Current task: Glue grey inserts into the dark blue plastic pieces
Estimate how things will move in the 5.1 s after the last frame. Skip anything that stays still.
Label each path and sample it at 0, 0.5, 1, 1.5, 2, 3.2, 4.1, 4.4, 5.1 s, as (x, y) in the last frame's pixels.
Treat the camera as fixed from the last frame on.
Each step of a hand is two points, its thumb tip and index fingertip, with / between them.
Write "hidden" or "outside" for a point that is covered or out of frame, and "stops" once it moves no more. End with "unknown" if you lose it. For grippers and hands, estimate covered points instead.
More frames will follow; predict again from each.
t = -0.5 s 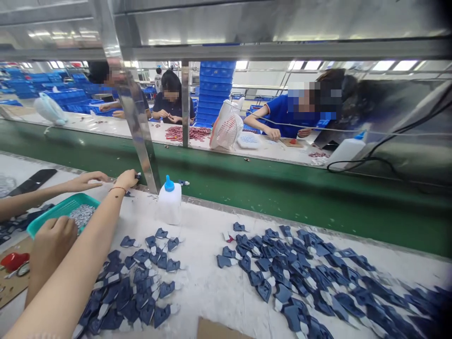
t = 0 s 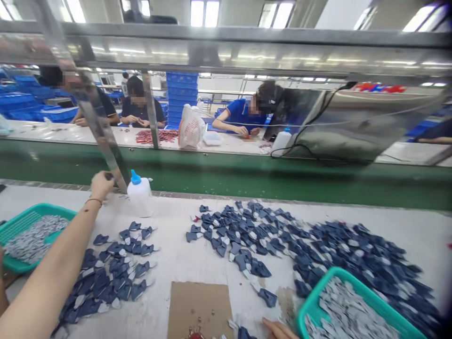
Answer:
dark blue plastic piece: (108, 176) (134, 217) (189, 303) outside outside outside outside outside outside

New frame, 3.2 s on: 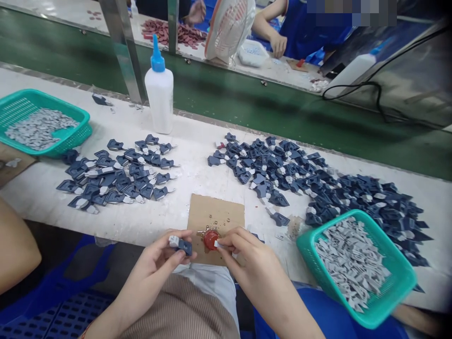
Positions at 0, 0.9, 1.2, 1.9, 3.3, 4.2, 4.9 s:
dark blue plastic piece: (182, 246) (204, 243) (215, 243) (226, 254) (172, 201) hidden (172, 198)
small grey insert: (216, 244) (222, 240) (226, 245) (232, 261) hidden hidden hidden
dark blue plastic piece: (214, 160) (214, 160) (214, 160) (214, 160) (214, 160) (210, 164) (208, 218)
small grey insert: hidden hidden hidden hidden hidden (298, 246) (280, 248)
left hand: (185, 247)/(191, 234) (206, 249)/(202, 236) (217, 249)/(212, 235) (229, 258)/(233, 240) (178, 203)/(180, 191) (213, 168)/(215, 165) (213, 220)/(206, 208)
right hand: (223, 242)/(218, 249) (224, 242)/(220, 244) (226, 249)/(226, 246) (231, 264)/(242, 261) (322, 242)/(317, 239) (303, 255)/(299, 246) (284, 259)/(281, 247)

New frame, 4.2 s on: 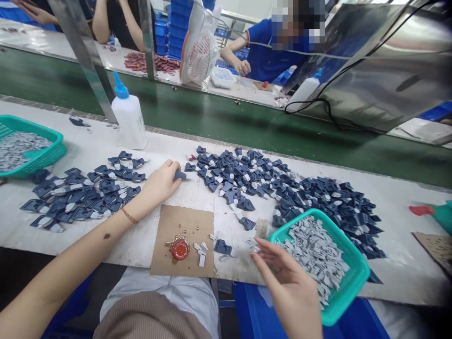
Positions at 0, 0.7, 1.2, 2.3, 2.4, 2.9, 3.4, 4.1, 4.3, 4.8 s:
dark blue plastic piece: (180, 174) (171, 224) (172, 238) (148, 245) (148, 245) (155, 246) (166, 242) (174, 249) stops
small grey insert: (253, 245) (242, 249) (237, 248) (173, 246) (176, 247) (177, 248) (183, 246) (178, 251) (179, 254) (178, 255)
left hand: (179, 178)/(182, 174) (171, 225)/(167, 214) (170, 242)/(169, 229) (145, 251)/(145, 245) (146, 257)/(146, 248) (149, 246)/(143, 253) (165, 247)/(162, 234) (178, 256)/(174, 246) (179, 258)/(177, 247) (181, 262)/(186, 232)
right hand: (255, 252)/(255, 244) (245, 259)/(243, 248) (241, 252)/(239, 248) (181, 246)/(176, 255) (181, 246)/(175, 256) (182, 246)/(176, 255) (184, 243)/(182, 242) (180, 253)/(178, 253) (180, 256)/(181, 257) (179, 256)/(182, 255)

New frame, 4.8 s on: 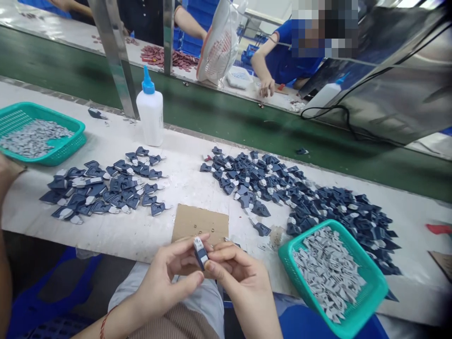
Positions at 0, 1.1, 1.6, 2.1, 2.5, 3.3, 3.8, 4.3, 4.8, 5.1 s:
dark blue plastic piece: (201, 252) hidden (162, 202) stops
dark blue plastic piece: (206, 168) (206, 168) (201, 170) (203, 217) (193, 233) (183, 235) (198, 196) (217, 190) stops
small grey insert: hidden hidden (320, 259) (253, 255) (251, 248) (248, 243) (251, 240) (247, 241) (254, 244) (254, 246)
dark blue plastic piece: hidden (312, 145) (312, 145) (312, 145) (312, 145) (312, 145) (312, 145) (312, 145) (236, 120) (246, 129)
left hand: (208, 268)/(211, 237) (198, 180)/(199, 172) (209, 175)/(207, 172) (212, 225)/(202, 215) (199, 241)/(190, 232) (186, 239)/(180, 231) (199, 199)/(205, 196) (227, 141)/(225, 144) (228, 125)/(225, 122) (222, 137)/(222, 137)
right hand: (206, 262)/(209, 262) (308, 255)/(301, 256) (322, 257)/(318, 256) (260, 254)/(255, 251) (257, 252)/(251, 245) (254, 249)/(245, 245) (256, 245)/(249, 239) (256, 246)/(247, 242) (259, 251)/(250, 243) (259, 248)/(252, 245)

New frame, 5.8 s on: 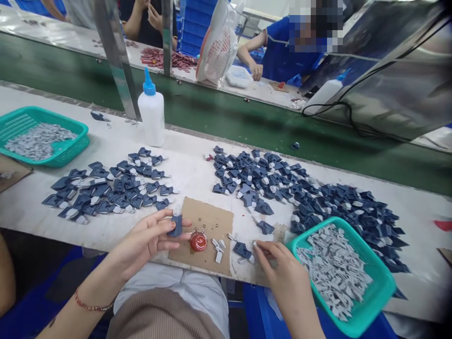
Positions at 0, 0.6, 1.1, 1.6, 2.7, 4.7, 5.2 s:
small grey insert: (254, 244) (198, 241) (197, 240) (198, 238) (206, 263) hidden hidden
dark blue plastic piece: (176, 224) (167, 242) (171, 242) (174, 242) (198, 255) hidden hidden
dark blue plastic piece: (295, 146) (295, 146) (295, 146) (295, 146) (295, 146) (238, 118) (244, 146)
left hand: (181, 222)/(179, 216) (175, 239)/(175, 232) (179, 243)/(178, 236) (184, 245)/(179, 239) (203, 263)/(200, 250) (230, 126)/(227, 122) (238, 147)/(241, 143)
right hand: (256, 245)/(254, 246) (203, 239)/(197, 246) (203, 238)/(197, 249) (202, 239)/(197, 249) (205, 268)/(211, 259) (287, 208)/(284, 219) (342, 235)/(313, 252)

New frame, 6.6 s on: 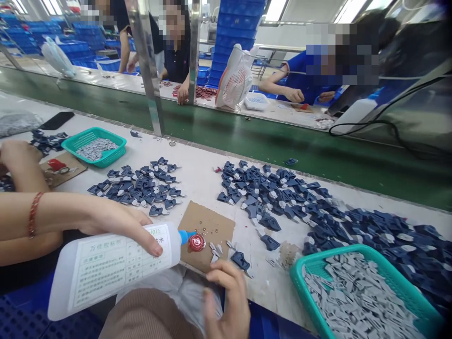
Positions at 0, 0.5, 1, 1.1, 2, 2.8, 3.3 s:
white glue bottle with blue nozzle: (117, 266) (124, 267) (124, 260) (127, 258) (123, 255) (122, 258) (161, 253)
left hand: (160, 257)/(163, 257) (180, 255)/(172, 261) (182, 246)/(174, 258) (183, 245)/(174, 257) (184, 241)/(174, 259) (184, 236)/(172, 256) (197, 201)/(179, 219)
right hand: (209, 281)/(205, 278) (177, 268)/(170, 263) (169, 261)/(171, 256) (169, 260)/(171, 255) (165, 256)/(171, 252) (167, 252)/(173, 249) (190, 244)/(205, 222)

